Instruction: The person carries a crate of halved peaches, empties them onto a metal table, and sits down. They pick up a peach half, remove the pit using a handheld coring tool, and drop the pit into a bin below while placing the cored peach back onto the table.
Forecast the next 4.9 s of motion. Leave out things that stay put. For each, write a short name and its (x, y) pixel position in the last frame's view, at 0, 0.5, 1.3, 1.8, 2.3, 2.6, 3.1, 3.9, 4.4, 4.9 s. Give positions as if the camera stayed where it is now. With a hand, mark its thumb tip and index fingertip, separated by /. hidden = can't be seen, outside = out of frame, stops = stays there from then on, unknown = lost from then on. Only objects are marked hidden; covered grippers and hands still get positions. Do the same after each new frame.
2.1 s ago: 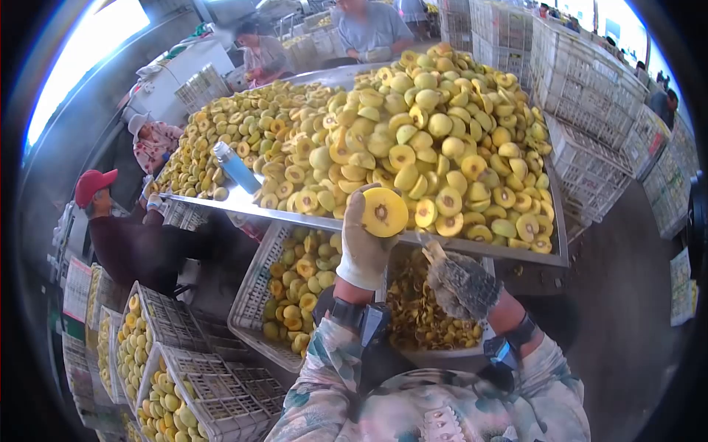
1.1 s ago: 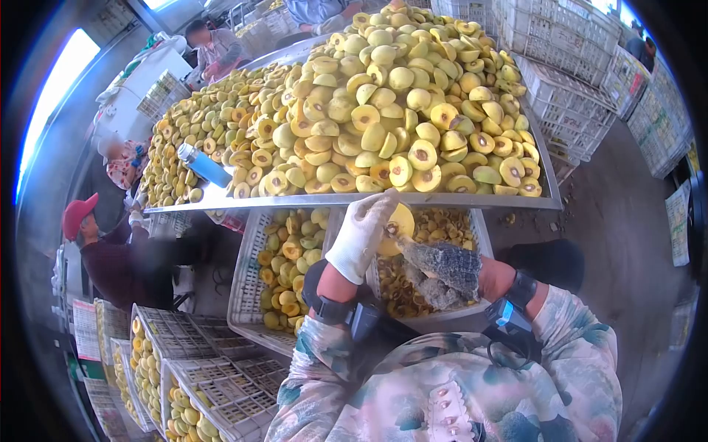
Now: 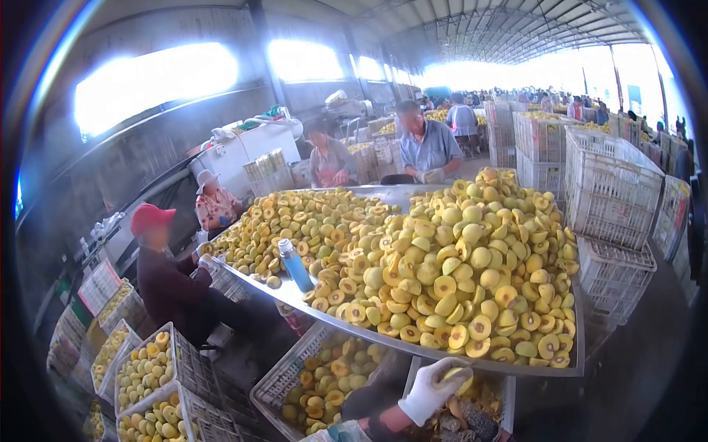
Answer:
wooden-handled metal coring tool: (455, 408) (457, 412) (460, 403) (461, 405) (460, 371) (451, 361) (460, 381) (475, 389) (448, 402) (441, 415)
yellow peach half: (457, 380) (464, 385) (350, 360) hidden hidden hidden hidden hidden hidden hidden
yellow peach half: hidden hidden hidden (356, 306) (362, 260) (433, 344) (458, 368) (479, 366) (456, 386) (449, 398)
left hand: (467, 374)/(468, 367) (471, 379)/(475, 374) (355, 348)/(348, 339) (366, 319)/(360, 303) (360, 256)/(363, 251) (421, 326)/(434, 331) (450, 354)/(459, 351) (482, 361)/(485, 358) (461, 372)/(468, 375) (459, 389)/(468, 392)
right hand: (457, 403)/(437, 403) (467, 405)/(442, 409) (465, 409)/(457, 421) (463, 411)/(458, 419) (459, 384)/(455, 382) (450, 374)/(447, 370) (454, 400)/(451, 392) (478, 395)/(462, 394) (455, 408)/(443, 409) (456, 418)/(435, 421)

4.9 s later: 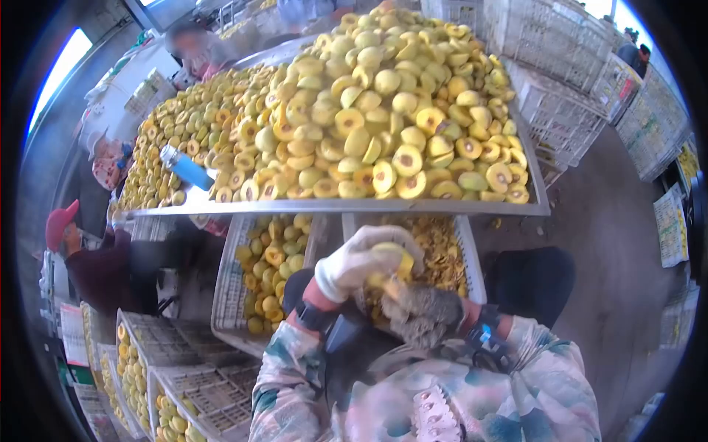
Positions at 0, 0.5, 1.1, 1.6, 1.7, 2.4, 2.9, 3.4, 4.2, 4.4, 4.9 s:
wooden-handled metal coring tool: (391, 287) (400, 276) (423, 267) (432, 243) (424, 237) (401, 244) (421, 259) (413, 286) (410, 275) (418, 256) (424, 208)
yellow peach half: (391, 263) (334, 233) hidden hidden hidden hidden hidden hidden hidden hidden hidden
yellow peach half: (325, 189) (325, 189) (349, 182) (359, 187) (364, 195) (386, 227) (417, 243) hidden hidden hidden hidden
yellow peach half: hidden hidden hidden hidden hidden hidden hidden hidden (295, 173) (301, 175) (397, 226)
left hand: (400, 249)/(415, 249) (329, 219)/(329, 208) (370, 190)/(344, 181) (359, 182)/(349, 172) (362, 184)/(359, 174) (376, 210)/(384, 205) (409, 220)/(421, 217) (253, 248)/(235, 236) (312, 176)/(299, 170) (314, 176)/(303, 170) (385, 226)/(384, 202)
right hand: (412, 288)/(385, 298) (422, 281)/(403, 284) (416, 271)/(413, 275) (428, 260)/(422, 255) (421, 253)/(417, 251) (396, 264)/(392, 264) (422, 254)/(407, 259) (426, 303)/(418, 304) (405, 289)/(408, 294) (419, 270)/(417, 275) (412, 225)/(408, 224)

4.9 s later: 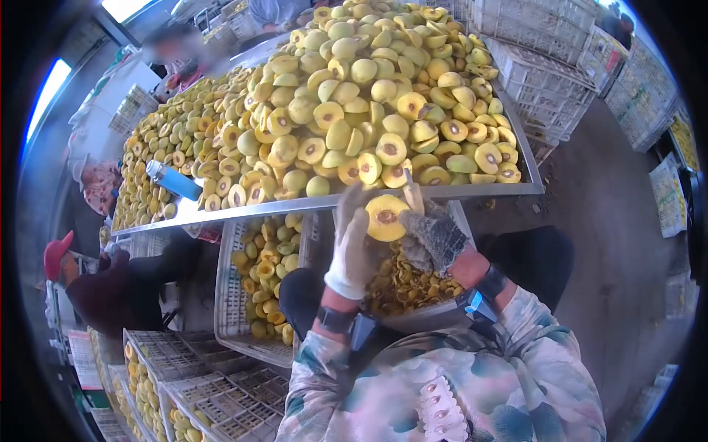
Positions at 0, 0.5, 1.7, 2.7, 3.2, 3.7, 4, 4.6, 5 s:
wooden-handled metal coring tool: (413, 196) (400, 230) (401, 273) (372, 237) (377, 243) (382, 244) (393, 250) (396, 252) (398, 248)
yellow peach half: (317, 187) (317, 187) (317, 187) (349, 222) (360, 232) (366, 231) (376, 238) (380, 235) (385, 234)
left hand: (373, 219)/(370, 194) (367, 205)/(374, 200) (311, 193)/(290, 186) (345, 213)/(342, 201) (325, 213)/(356, 193) (331, 216)/(364, 205) (350, 215)/(375, 211) (357, 219)/(378, 213) (370, 223)/(385, 216)
right hand: (402, 215)/(398, 214) (396, 251)/(392, 251) (399, 283)/(403, 291) (368, 258)/(365, 257) (380, 262)/(372, 263) (381, 266)/(375, 268) (399, 280)/(382, 268) (394, 277)/(385, 269) (397, 276)/(385, 276)

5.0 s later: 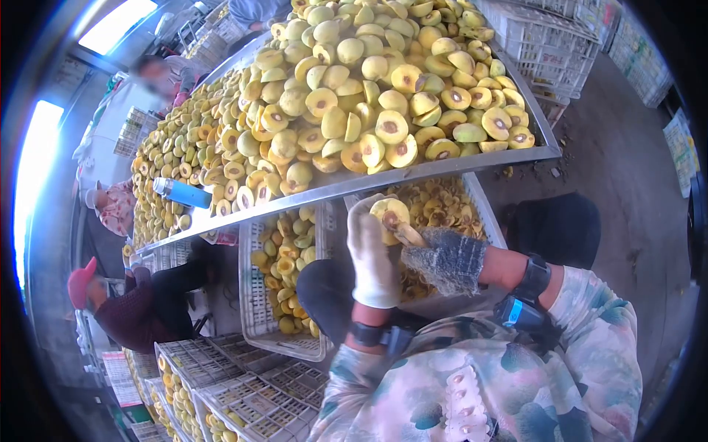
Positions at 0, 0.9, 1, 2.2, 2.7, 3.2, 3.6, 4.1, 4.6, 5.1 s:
wooden-handled metal coring tool: (406, 233) (423, 261) (423, 250) (371, 221) (384, 246) (395, 249) (399, 253) (395, 254) (388, 252) (426, 229)
yellow peach half: (388, 220) (290, 245) hidden hidden hidden hidden hidden hidden hidden hidden
yellow peach half: (299, 175) (299, 175) (299, 175) (345, 213) (369, 226) (373, 239) (376, 241) (380, 237) (375, 231) (278, 250)
left hand: (370, 211)/(388, 200) (298, 231)/(288, 224) (265, 236)/(239, 225) (312, 203)/(342, 190) (347, 206)/(373, 203) (357, 212)/(380, 211) (368, 215)/(385, 213) (371, 212)/(396, 215) (364, 212)/(383, 202) (269, 232)/(265, 227)
right hand: (407, 264)/(396, 264) (434, 254)/(426, 266) (424, 265)/(429, 267) (370, 244)/(369, 240) (396, 283)/(379, 271) (407, 273)/(393, 268) (426, 266)/(402, 272) (416, 264)/(405, 280) (409, 261)/(402, 278) (424, 245)/(430, 253)

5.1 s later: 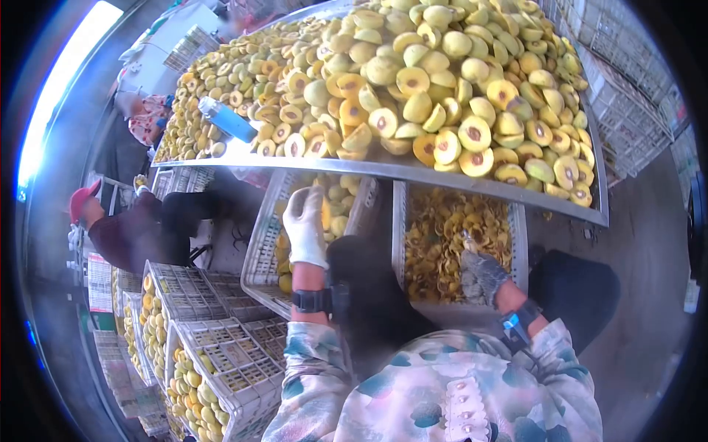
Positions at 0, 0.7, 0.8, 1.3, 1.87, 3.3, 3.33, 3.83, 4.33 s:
wooden-handled metal coring tool: (469, 243) (481, 210) (485, 190) (473, 230) (470, 254) (481, 260) stops
yellow peach half: (356, 138) (410, 161) (448, 191) (442, 221) (458, 239) (457, 234) (459, 235) (470, 245) (471, 241)
left hand: (318, 191)/(315, 184) (413, 179)/(407, 149) (442, 215)/(451, 176) (431, 204)/(444, 200) (432, 207)/(462, 205) (443, 218)/(457, 206) (452, 221)/(459, 208) (453, 220)/(469, 202) (458, 208)/(478, 198)
right hand: (461, 257)/(464, 267) (479, 232)/(472, 231) (482, 212)/(472, 205) (462, 253)/(461, 244) (463, 275)/(453, 273) (469, 279)/(465, 277) (467, 278)/(463, 277) (461, 287)/(456, 277) (465, 280)/(459, 268)

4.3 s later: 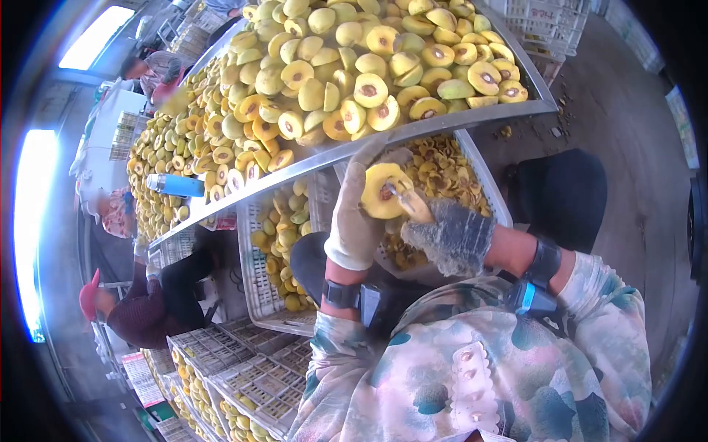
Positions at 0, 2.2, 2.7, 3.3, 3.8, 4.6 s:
wooden-handled metal coring tool: (410, 203) hidden hidden (453, 207) (441, 162) (395, 196)
yellow peach half: (311, 137) hidden hidden (353, 105) (359, 128) (377, 180)
left hand: (352, 168)/(380, 148) (304, 159)/(292, 142) (384, 117)/(347, 115) (370, 112)/(344, 91) (328, 135)/(337, 108) (348, 168)/(369, 152)
right hand: (400, 232)/(394, 222) (440, 220)/(443, 226) (447, 218)/(446, 212) (446, 241)/(443, 224) (439, 187)/(431, 180) (393, 221)/(390, 212)

